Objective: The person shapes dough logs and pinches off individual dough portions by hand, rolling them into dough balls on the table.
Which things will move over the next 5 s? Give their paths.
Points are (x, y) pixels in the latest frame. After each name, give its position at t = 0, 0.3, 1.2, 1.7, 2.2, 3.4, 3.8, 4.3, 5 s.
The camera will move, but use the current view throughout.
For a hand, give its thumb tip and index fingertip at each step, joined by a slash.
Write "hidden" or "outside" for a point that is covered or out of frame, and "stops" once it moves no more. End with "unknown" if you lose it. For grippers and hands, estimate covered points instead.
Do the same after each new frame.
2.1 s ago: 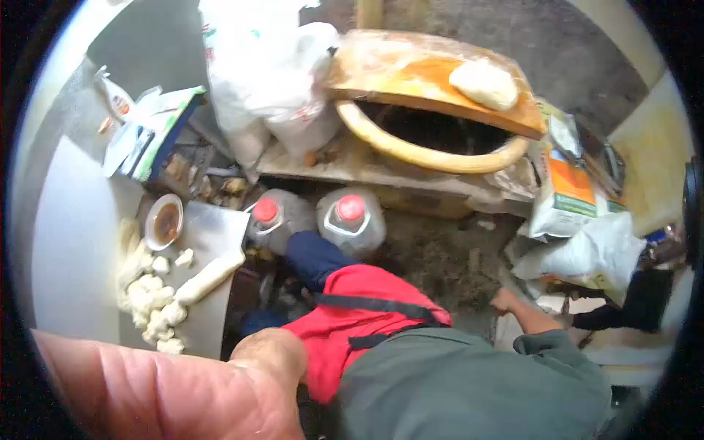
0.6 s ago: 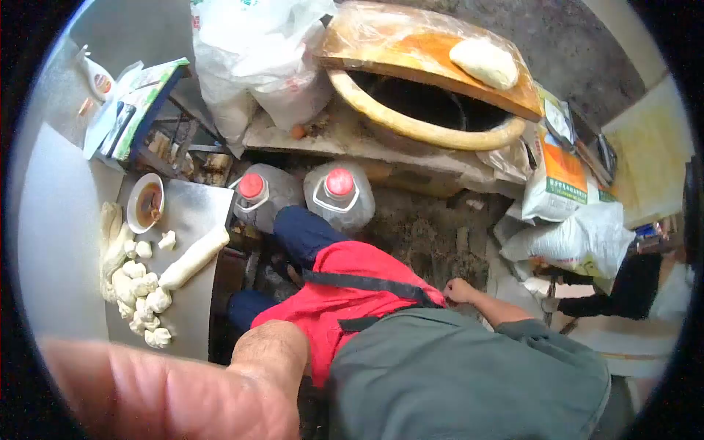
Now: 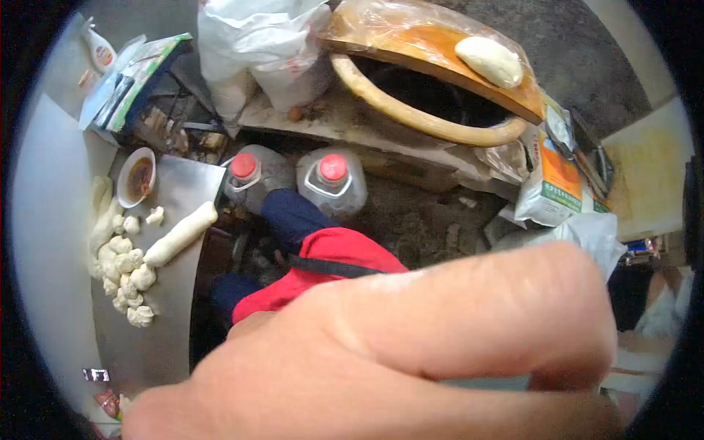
left hand: (213, 236)/(212, 262) (233, 255)/(232, 280) (180, 302)/(194, 324) (149, 280)/(153, 278) (148, 253)/(151, 251) (125, 260)/(131, 267) (136, 259)/(144, 265) (144, 243)/(145, 248) (120, 276)/(128, 281)
right hand: (428, 287)/(433, 287) (424, 286)/(430, 286) (238, 240)/(239, 235) (159, 262)/(155, 252) (162, 260)/(161, 255) (153, 267)/(160, 257) (157, 268)/(152, 264) (158, 256)/(159, 252) (150, 273)/(159, 258)

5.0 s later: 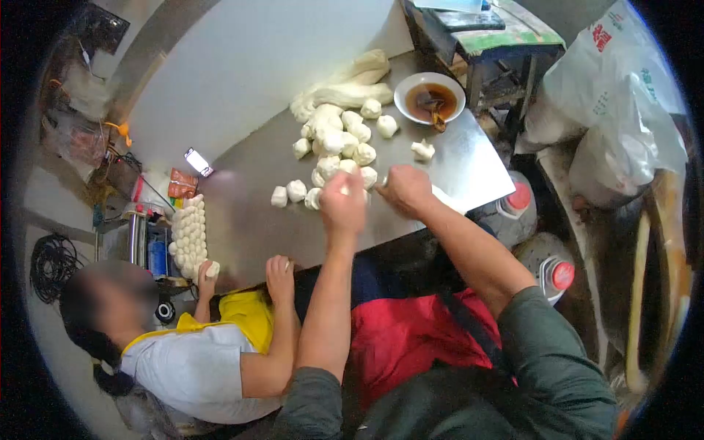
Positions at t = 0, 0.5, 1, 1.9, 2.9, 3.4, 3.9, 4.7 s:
short dough log: (436, 195) (411, 217) (432, 225) (384, 227) (377, 231) (373, 234) (385, 217) (400, 194)
left hand: (354, 169)/(354, 178) (380, 191)/(386, 199) (382, 191)/(382, 203) (378, 200)/(382, 209) (345, 205)/(313, 185) (381, 222)/(378, 227) (376, 207)/(378, 213) (325, 180)/(302, 168)
right hand: (375, 190)/(395, 187) (387, 212)/(388, 196) (388, 208)/(392, 206) (377, 223)/(379, 203) (382, 222)/(391, 204) (373, 248)/(377, 227) (379, 233)/(384, 226) (402, 211)/(408, 186)

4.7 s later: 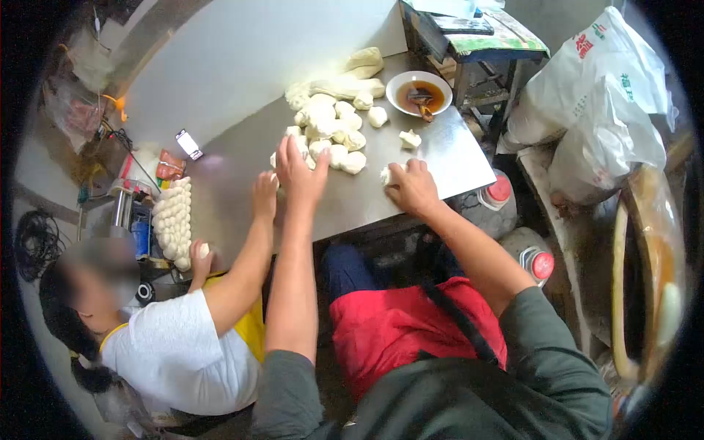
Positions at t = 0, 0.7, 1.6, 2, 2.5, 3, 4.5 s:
short dough log: (388, 176) (360, 196) (382, 170) (382, 170) (367, 179) (342, 161) hidden
long thick dough log: (339, 88) (339, 88) (339, 88) (339, 88) (339, 88) (339, 88) (225, 46)
small dough scrap: (409, 140) (408, 137) (392, 207) (380, 225) (329, 205) (336, 198) (301, 181)
left hand: (321, 154)/(300, 142) (352, 167)/(363, 184) (387, 190)/(396, 203) (375, 202)/(382, 212) (335, 192)/(331, 202) (340, 188)/(333, 199) (291, 170)/(308, 168)
right hand: (389, 192)/(396, 169) (407, 150)/(414, 134) (394, 216)/(400, 208) (391, 185)/(400, 190) (368, 188)/(370, 165) (346, 154)/(354, 148) (230, 14)/(245, 7)

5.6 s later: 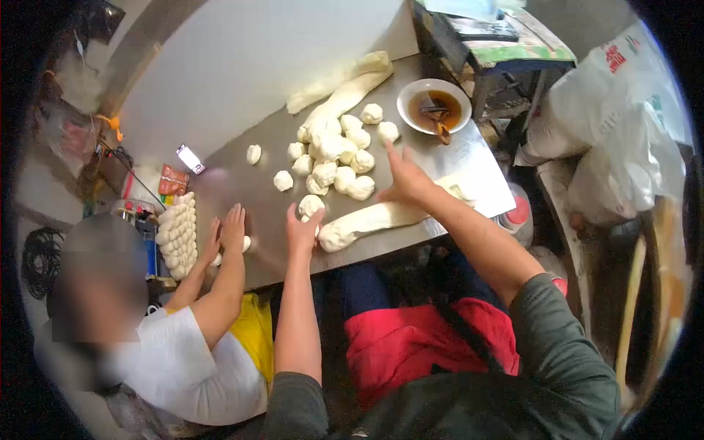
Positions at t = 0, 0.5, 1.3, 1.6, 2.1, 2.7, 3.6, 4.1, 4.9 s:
long thick dough log: (387, 216) (387, 216) (404, 237) (391, 203) (389, 204) (381, 211) (404, 217) (408, 217) (416, 214)
small dough scrap: (311, 207) (289, 173) (290, 176) (290, 176) (290, 176) (290, 176) (290, 176) (290, 176) hidden
left hand: (318, 208)/(297, 205) (298, 173)/(283, 168) (408, 235)/(398, 214) (373, 182)/(363, 188) (351, 204)/(339, 206) (325, 210)/(313, 206) (330, 217)/(328, 223) (327, 212)/(328, 220) (329, 219)/(314, 214)
right hand: (380, 196)/(389, 141) (321, 169)/(326, 134) (411, 243)/(408, 219) (394, 184)/(411, 179) (420, 183)/(439, 170) (435, 204)/(450, 168) (335, 240)/(338, 220) (336, 231)/(342, 224) (352, 248)/(348, 224)

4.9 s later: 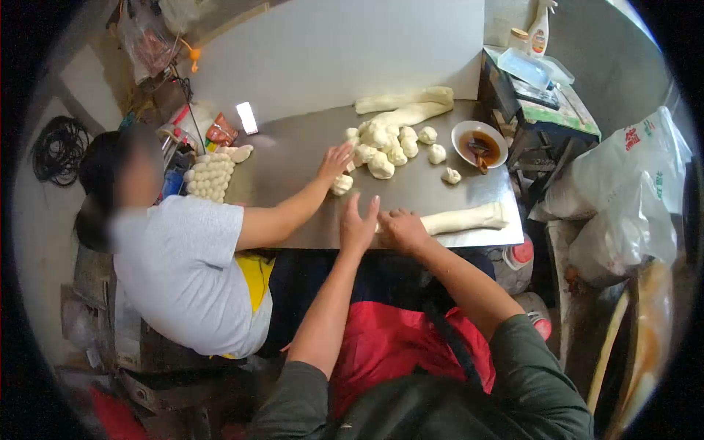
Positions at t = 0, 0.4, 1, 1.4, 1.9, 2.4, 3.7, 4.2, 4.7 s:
long thick dough log: (445, 222) (455, 226) (455, 229) (452, 230) (453, 226) (468, 226) (471, 227) (479, 228) (477, 228)
left hand: (379, 200)/(363, 195) (407, 210)/(398, 209) (409, 199)/(404, 207) (399, 202)/(391, 210) (379, 201)/(368, 188) (420, 203)/(412, 214) (423, 201)/(415, 208) (442, 206)/(433, 212) (447, 207)/(436, 211)
right hand: (383, 235)/(387, 214) (393, 226)/(399, 214) (401, 217)/(405, 214) (394, 224)/(397, 224) (397, 230)/(411, 211) (416, 216)/(426, 204) (423, 231)/(431, 219) (431, 217)/(433, 217) (428, 207)/(430, 210)

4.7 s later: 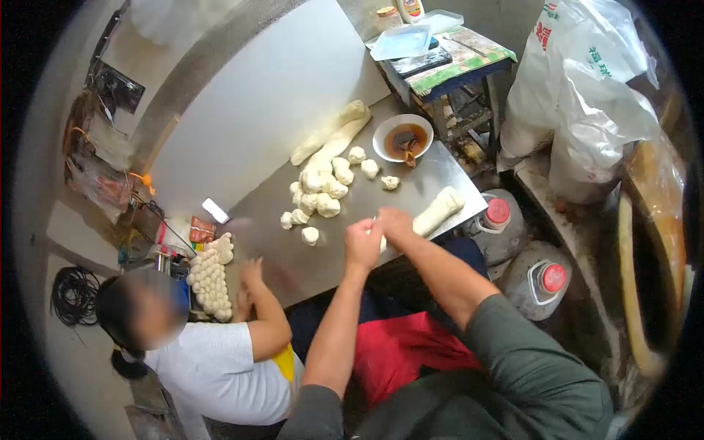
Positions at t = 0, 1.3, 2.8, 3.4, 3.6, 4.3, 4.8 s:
long thick dough log: (427, 220) (437, 222) (415, 234) (418, 233) (424, 235) (396, 246) (400, 237)
left hand: (380, 220)/(375, 227) (395, 214)/(392, 224) (370, 225)/(370, 238) (374, 223)/(380, 226) (390, 222)/(384, 221) (375, 219)/(374, 232) (359, 224)/(354, 231)
right hand: (375, 224)/(380, 224) (394, 214)/(403, 212) (370, 229)/(376, 233) (381, 234)/(384, 223) (389, 233)/(391, 232) (383, 228)/(391, 223) (376, 247)/(372, 234)

